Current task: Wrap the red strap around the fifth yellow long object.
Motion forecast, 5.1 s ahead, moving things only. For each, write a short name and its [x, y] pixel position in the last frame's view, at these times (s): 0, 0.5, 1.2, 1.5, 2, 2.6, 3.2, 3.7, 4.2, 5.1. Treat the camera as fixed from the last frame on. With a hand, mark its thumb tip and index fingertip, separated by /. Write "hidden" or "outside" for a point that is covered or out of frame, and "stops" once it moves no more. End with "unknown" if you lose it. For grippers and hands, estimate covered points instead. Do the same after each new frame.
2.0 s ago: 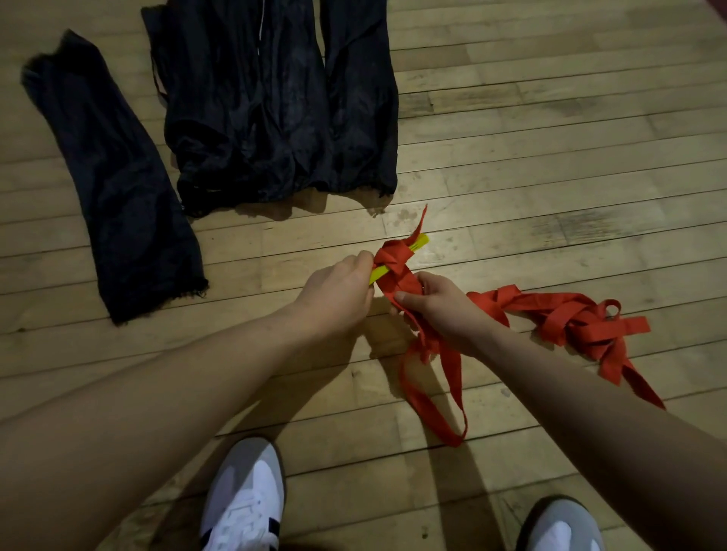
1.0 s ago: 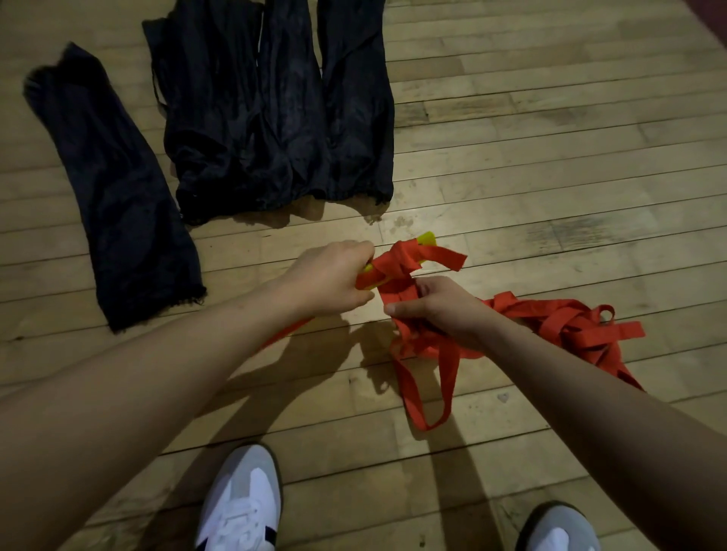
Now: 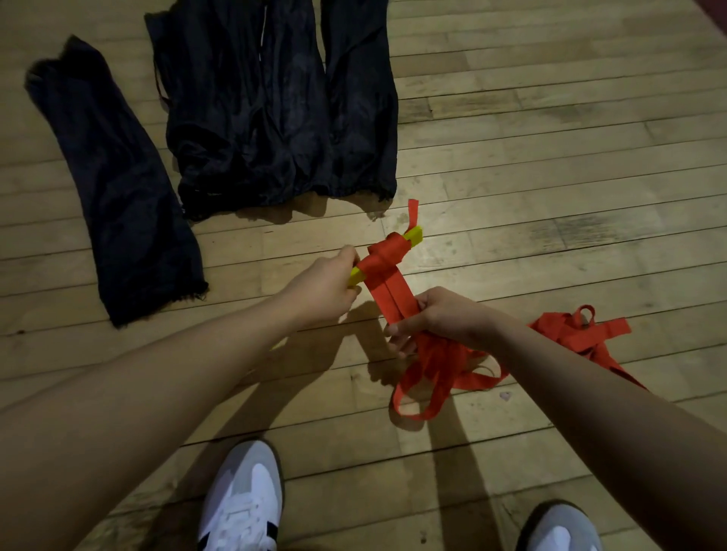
long flat yellow slat: [354, 275] [319, 324] [361, 267] [363, 271] [365, 276] [374, 274] [369, 285] [302, 343] [305, 366] [371, 290]
red strap: [432, 347] [423, 341] [426, 338] [424, 339] [425, 327] [419, 348] [419, 355] [414, 331] [430, 352] [432, 348]
left hand: [361, 286]/[361, 267] [371, 292]/[368, 263] [375, 268]/[359, 230] [380, 276]/[366, 248] [379, 282]/[370, 266] [386, 275]/[380, 255] [380, 297]/[381, 268] [369, 288]/[353, 265] [385, 300]/[378, 271] [382, 306]/[375, 285]
right hand: [391, 332]/[387, 332] [393, 309]/[389, 316] [411, 326]/[391, 311] [411, 316]/[403, 310] [406, 285]/[406, 283] [391, 298]/[386, 312] [394, 319]/[389, 330] [398, 337]/[392, 339] [405, 325]/[393, 328] [396, 300]/[394, 321]

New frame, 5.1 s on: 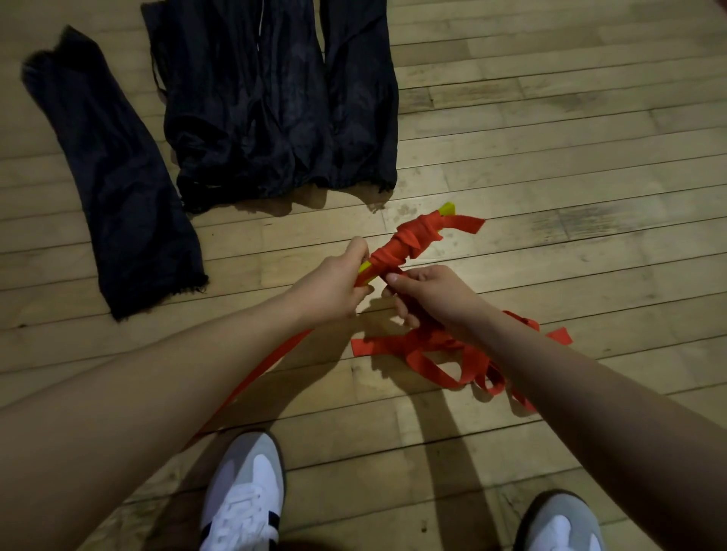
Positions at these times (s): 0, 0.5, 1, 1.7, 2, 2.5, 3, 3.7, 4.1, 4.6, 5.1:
long flat yellow slat: [362, 268] [310, 331] [347, 257] [351, 264] [367, 274] [358, 279] [359, 286] [343, 270] [341, 264] [346, 273] [352, 279]
red strap: [423, 324] [422, 323] [407, 302] [399, 299] [402, 282] [397, 280] [400, 297] [388, 302] [381, 298] [378, 292] [374, 288]
left hand: [374, 284]/[366, 263] [372, 296]/[360, 270] [354, 266]/[351, 253] [369, 270]/[357, 261] [378, 284]/[364, 257] [369, 290]/[365, 274] [358, 289]/[351, 269] [346, 281]/[344, 255] [350, 276]/[330, 247] [348, 283]/[343, 257] [342, 289]/[343, 267]
right hand: [387, 276]/[385, 297] [385, 303]/[379, 308] [404, 313]/[390, 316] [397, 313]/[389, 320] [386, 294]/[383, 308] [383, 292]/[379, 308] [376, 301]/[382, 314] [382, 321]/[378, 324] [375, 325]/[366, 308] [372, 305]/[368, 317] [364, 291]/[366, 313]

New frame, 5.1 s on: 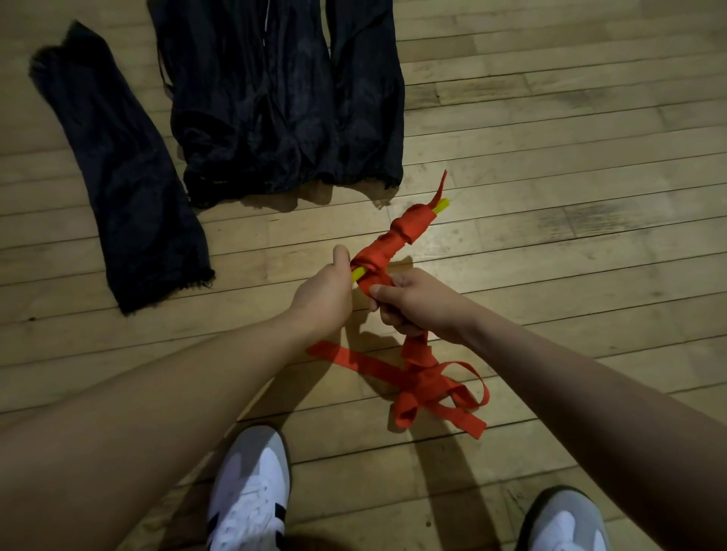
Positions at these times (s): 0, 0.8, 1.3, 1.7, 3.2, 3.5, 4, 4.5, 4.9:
long flat yellow slat: [357, 274] [340, 249] [340, 256] [343, 266] [343, 254] [351, 266] [347, 264] [369, 265] [361, 271]
red strap: [379, 282] [380, 293] [385, 283] [380, 275] [391, 269] [392, 265] [387, 272] [400, 266] [399, 258]
left hand: [347, 283]/[348, 262] [346, 257]/[341, 236] [347, 270]/[343, 246] [340, 273]/[338, 259] [351, 259]/[345, 243] [365, 268]/[352, 253] [362, 274]/[355, 249] [383, 277]/[376, 251] [371, 287]/[366, 261]
right hand: [370, 285]/[372, 307] [374, 322]/[368, 326] [380, 295]/[372, 307] [375, 281]/[377, 302] [390, 285]/[387, 297] [388, 295]/[395, 296] [399, 315]/[386, 297] [396, 302]/[393, 292] [388, 303]/[390, 288]

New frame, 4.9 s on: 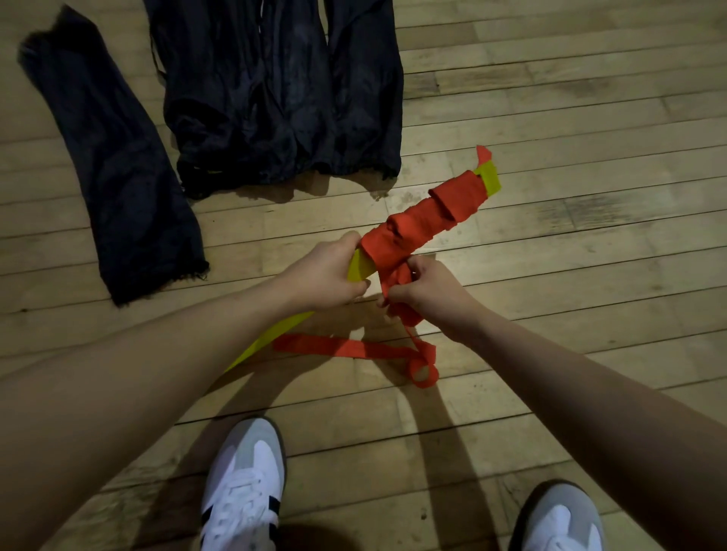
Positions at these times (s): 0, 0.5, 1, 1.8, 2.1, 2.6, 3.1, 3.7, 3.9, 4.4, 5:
long flat yellow slat: [359, 266] [365, 285] [341, 263] [351, 276] [346, 268] [354, 270] [346, 265] [340, 296] [348, 274] [364, 269] [342, 283]
red strap: [398, 252] [404, 253] [383, 240] [409, 238] [396, 229] [401, 224] [396, 224] [391, 231] [392, 225] [421, 230] [404, 228]
left hand: [369, 282]/[364, 256] [365, 301]/[360, 272] [351, 282]/[350, 245] [359, 287]/[354, 270] [346, 278]/[349, 261] [358, 280]/[346, 258] [357, 276]/[314, 205] [362, 270]/[374, 234] [362, 261]/[356, 267] [381, 271]/[365, 260] [370, 271]/[357, 273]
right hand: [386, 299]/[388, 284] [380, 303]/[379, 306] [378, 296]/[384, 299] [400, 270]/[393, 278] [378, 284]/[370, 290] [385, 268]/[380, 277] [392, 267]/[394, 265] [385, 269]/[382, 267] [392, 262]/[402, 244] [411, 275]/[403, 280] [384, 296]/[384, 301]

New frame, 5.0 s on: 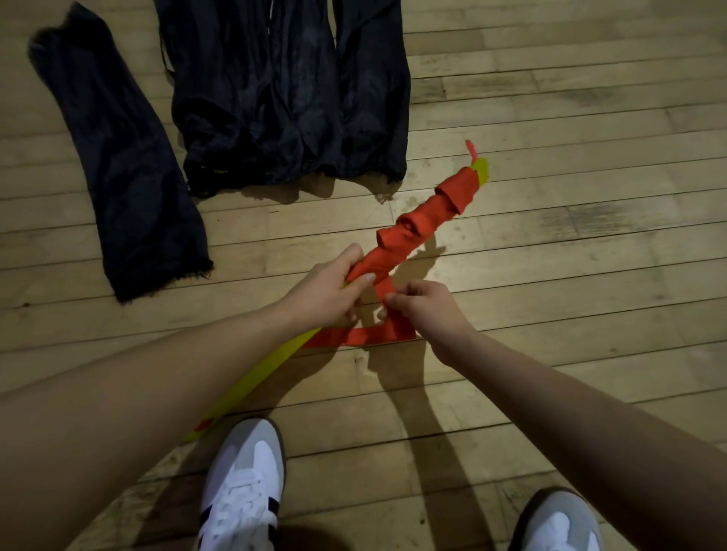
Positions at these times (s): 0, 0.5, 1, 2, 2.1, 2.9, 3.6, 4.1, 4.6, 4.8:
long flat yellow slat: [346, 284] [355, 285] [365, 263] [361, 274] [367, 275] [371, 276] [378, 302] [369, 264] [366, 257] [368, 252]
red strap: [409, 231] [414, 246] [419, 224] [428, 226] [429, 231] [429, 240] [448, 273] [421, 218] [434, 224] [431, 218]
left hand: [375, 272]/[361, 275] [370, 285]/[358, 276] [377, 268]/[366, 252] [365, 287]/[362, 258] [376, 286]/[366, 264] [379, 279]/[379, 269] [387, 315]/[375, 282] [369, 278]/[364, 251] [351, 253]/[362, 226] [365, 244]/[359, 214]
right hand: [387, 298]/[387, 303] [387, 289]/[390, 297] [386, 282]/[389, 291] [387, 299]/[395, 310] [390, 295]/[398, 307] [410, 301]/[404, 301] [414, 306]/[407, 307] [394, 282]/[388, 290] [379, 242]/[380, 254] [383, 241]/[380, 251]

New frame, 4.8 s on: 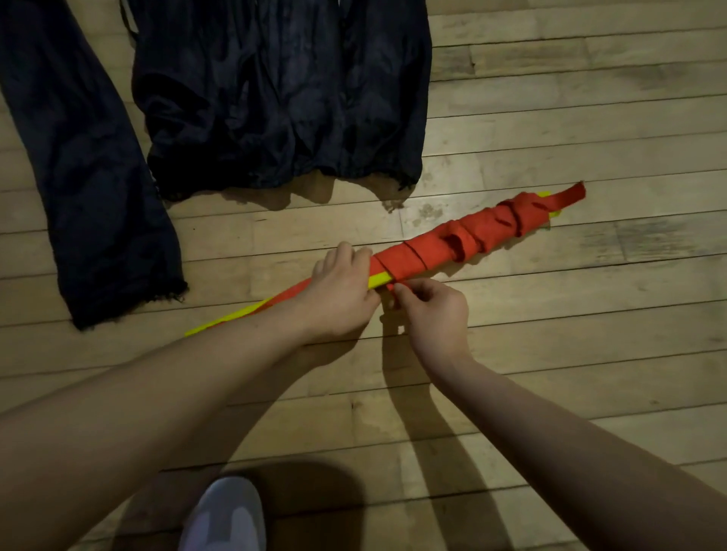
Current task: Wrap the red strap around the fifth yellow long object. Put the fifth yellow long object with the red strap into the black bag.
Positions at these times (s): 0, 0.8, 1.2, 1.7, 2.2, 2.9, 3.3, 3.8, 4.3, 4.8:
long flat yellow slat: [378, 276] [381, 263] [398, 258] [398, 258] [398, 258] [398, 258] [398, 258] [398, 258] [400, 256] [399, 265]
red strap: [454, 240] [471, 232] [451, 239] stops
long black fabric bag: [86, 157] [86, 157] [86, 157] [89, 148] [81, 165] [106, 176] [106, 178] [119, 192] [124, 191] [125, 189]
left hand: [375, 284]/[370, 243] [327, 282]/[323, 243] [166, 297]/[165, 274] [113, 317]/[128, 297] [111, 315]/[111, 313] [197, 297]/[200, 293] [185, 299]/[189, 284] [156, 323]/[185, 274] [153, 305]/[171, 243] [153, 294]/[188, 247]
right hand: [398, 283]/[393, 293] [359, 260]/[358, 255] [201, 296]/[201, 277] [184, 294]/[168, 280] [186, 267]/[169, 270] [202, 305]/[209, 278] [232, 277]/[222, 274] [218, 261]/[204, 254] [247, 300]/[248, 269] [252, 339]/[240, 294]

